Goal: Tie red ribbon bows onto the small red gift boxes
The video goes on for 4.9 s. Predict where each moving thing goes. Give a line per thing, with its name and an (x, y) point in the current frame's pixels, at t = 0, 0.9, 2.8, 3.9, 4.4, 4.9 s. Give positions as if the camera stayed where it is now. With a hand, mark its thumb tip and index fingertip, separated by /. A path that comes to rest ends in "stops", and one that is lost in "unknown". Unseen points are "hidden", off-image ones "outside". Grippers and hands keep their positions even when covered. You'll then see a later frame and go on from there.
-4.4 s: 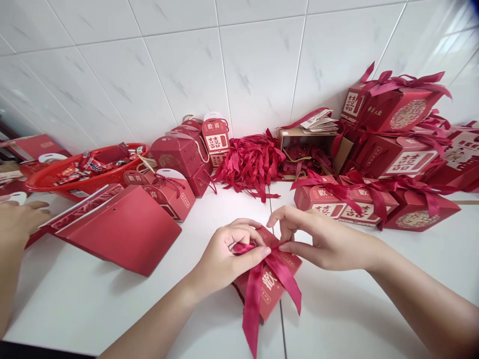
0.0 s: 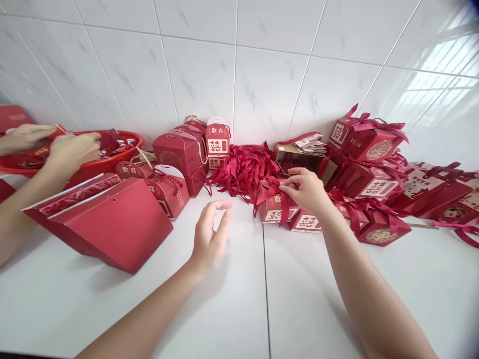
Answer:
loose red ribbon: hidden (226, 190) (285, 249) stops
plain red paper gift bag: (116, 226) (116, 226) (239, 227) (194, 153) (203, 164) (229, 188)
white wedding couple card: hidden hidden hidden (303, 138) (312, 131) (340, 127)
left hand: (229, 210)/(231, 206) (237, 197)/(234, 189) unknown
right hand: (281, 187)/(281, 189) (298, 176)/(292, 177) (258, 225)/(253, 190) (304, 142)/(309, 134) (322, 134)/(322, 125) (352, 132)/(355, 119)

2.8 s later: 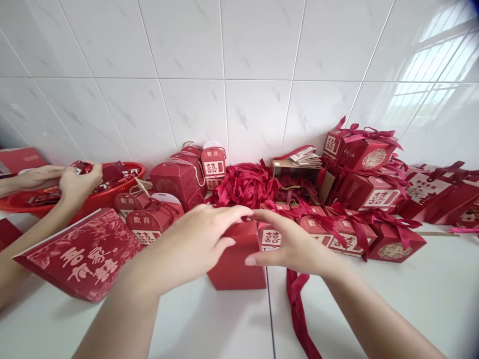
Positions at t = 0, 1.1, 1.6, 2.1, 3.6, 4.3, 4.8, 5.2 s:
plain red paper gift bag: (237, 257) (180, 176) (181, 184) (216, 213) (281, 198) (281, 196) (286, 191) (286, 188)
white wedding couple card: hidden (297, 154) (306, 146) (328, 146) (280, 184) (279, 183) stops
right hand: (254, 257)/(248, 216) (299, 158)/(303, 150) (315, 149)/(315, 139) (340, 151)/(342, 138) (291, 168)/(291, 173) (289, 169)/(292, 177) (308, 152)/(307, 157) (292, 183)/(292, 179)

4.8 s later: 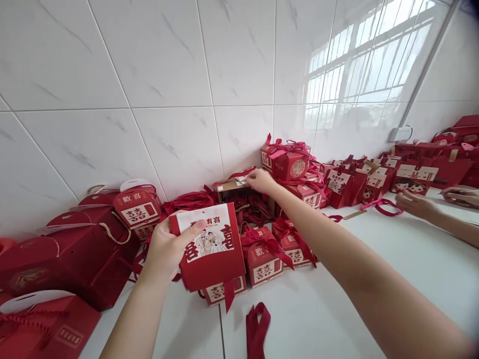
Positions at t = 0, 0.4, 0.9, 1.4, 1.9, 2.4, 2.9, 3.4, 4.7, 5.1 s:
plain red paper gift bag: (210, 251) (208, 250) (208, 252) (187, 286) outside outside outside outside outside outside
white wedding couple card: (206, 234) (205, 233) (205, 234) (187, 260) outside outside outside outside outside outside
gold strap handle: hidden hidden hidden (264, 181) (325, 253) (285, 331) (312, 305) (325, 327) (298, 305) (310, 314)
left hand: (208, 223)/(201, 217) (209, 221)/(202, 218) (205, 225)/(200, 219) (190, 247)/(181, 243) outside/(192, 357) (213, 358)/(212, 351) (180, 343)/(186, 309) outside/(180, 311) (204, 344)/(194, 334) (211, 344)/(198, 341)
right hand: (244, 178)/(246, 182) (242, 209)/(241, 203) (243, 193)/(244, 193) (244, 203)/(242, 201) (247, 279)/(251, 276) (234, 256)/(226, 272) (229, 262)/(227, 265) (237, 268)/(231, 273) (228, 255)/(213, 258) (236, 248)/(220, 255)

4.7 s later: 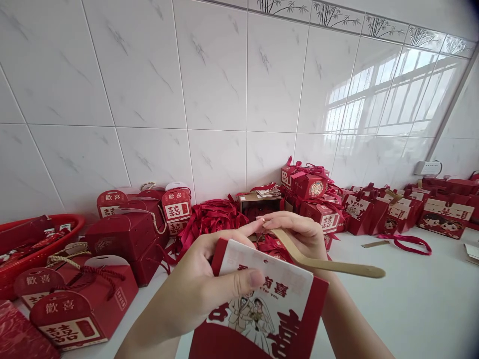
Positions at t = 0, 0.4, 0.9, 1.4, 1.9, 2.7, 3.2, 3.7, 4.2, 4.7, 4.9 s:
plain red paper gift bag: (258, 314) (261, 315) (263, 310) (249, 257) (250, 258) (251, 259) (268, 274) (268, 257) (269, 241) stops
white wedding couple card: (260, 295) (264, 296) (265, 291) (248, 235) (251, 237) (251, 239) (261, 258) (262, 253) stops
gold strap handle: (322, 265) (329, 274) (323, 252) (305, 209) (292, 208) (284, 203) (251, 211) (245, 251) (241, 262) stops
left hand: (264, 273)/(255, 269) (267, 274)/(258, 274) (268, 268)/(259, 270) (251, 224)/(245, 219) (255, 228)/(249, 226) (257, 230)/(251, 228) (227, 230)/(221, 193) (246, 242)/(248, 235) (238, 253)/(245, 249) (245, 259)/(254, 245) (246, 256)/(255, 249)
right hand: (271, 234)/(265, 230) (274, 232)/(269, 230) (270, 228)/(268, 228) (265, 222)/(262, 221) (258, 223)/(253, 223) (257, 222)/(256, 216) (254, 236)/(271, 232) (256, 266)/(272, 268) (261, 275)/(277, 283) (268, 271)/(280, 281) (266, 268)/(278, 280)

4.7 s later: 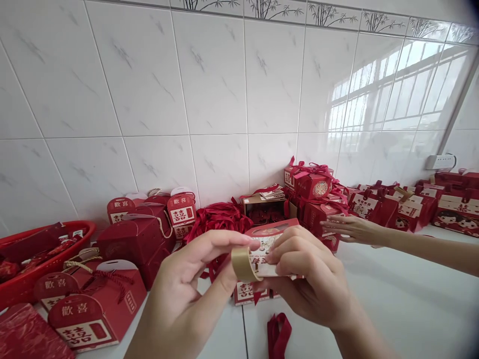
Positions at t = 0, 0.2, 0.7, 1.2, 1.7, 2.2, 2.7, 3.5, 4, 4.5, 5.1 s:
plain red paper gift bag: (272, 244) (272, 243) (269, 241) (270, 241) (268, 242) (265, 242) (268, 237) (255, 243) (254, 246) (264, 239) (253, 248)
white wedding couple card: (266, 254) (264, 255) (262, 251) (261, 253) (260, 249) (261, 249) (267, 243) (260, 250) (260, 252) (263, 248) (257, 250)
gold strap handle: (242, 264) (240, 266) (238, 271) (236, 268) (239, 275) (242, 289) (261, 315) (274, 319) (277, 318) (261, 301) (252, 288)
left hand: (244, 261)/(253, 247) (246, 258)/(254, 251) (257, 265)/(260, 261) (255, 260)/(256, 273) (243, 271)/(262, 260) (243, 281)/(267, 269) (241, 282)/(264, 288) (245, 291)/(270, 300) (249, 289)/(272, 303) (245, 277)/(264, 246) (243, 271)/(259, 261)
right hand: (267, 273)/(280, 282) (265, 270)/(277, 281) (264, 269)/(276, 282) (261, 270)/(272, 280) (262, 270)/(270, 280) (266, 270)/(275, 278) (289, 268)/(286, 292) (270, 290)/(269, 272) (269, 286)/(271, 274) (275, 261)/(265, 263) (265, 266)/(258, 262)

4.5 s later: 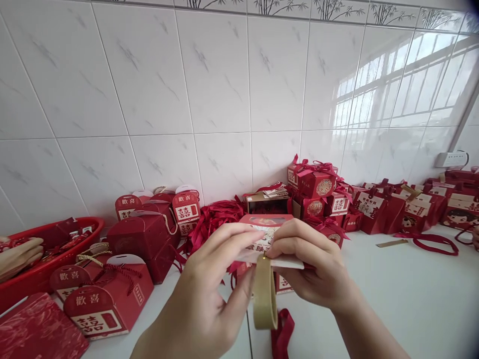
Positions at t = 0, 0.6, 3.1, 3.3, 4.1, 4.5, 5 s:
small red gift box with ribbon bow: hidden hidden (260, 265) (258, 265) (214, 263) stops
small red gift box with ribbon bow: hidden hidden (285, 264) (283, 263) (247, 261) stops
small red gift box with ribbon bow: hidden hidden (318, 263) (317, 263) (277, 255) stops
red hexagonal gift box with gold emblem: hidden hidden (350, 244) (347, 255) (305, 244) stops
red hexagonal gift box with gold emblem: (317, 184) (317, 184) (317, 184) (317, 184) (313, 181) (320, 189) (270, 206)
plain red paper gift bag: (266, 234) (258, 243) (426, 251) stops
white wedding couple card: (266, 244) (260, 246) (468, 241) stops
gold strap handle: (263, 294) (255, 282) hidden hidden hidden hidden hidden
left hand: (248, 271)/(267, 242) (246, 266)/(262, 256) (274, 285)/(270, 244) (274, 273)/(267, 234) (220, 248)/(208, 207) (209, 256)/(201, 215) (206, 256)/(201, 217)
right hand: (277, 257)/(268, 259) (267, 262)/(261, 257) (341, 224)/(344, 223) (335, 233)/(338, 231) (310, 174)/(328, 160) (325, 183)/(337, 162) (278, 209)/(283, 178)

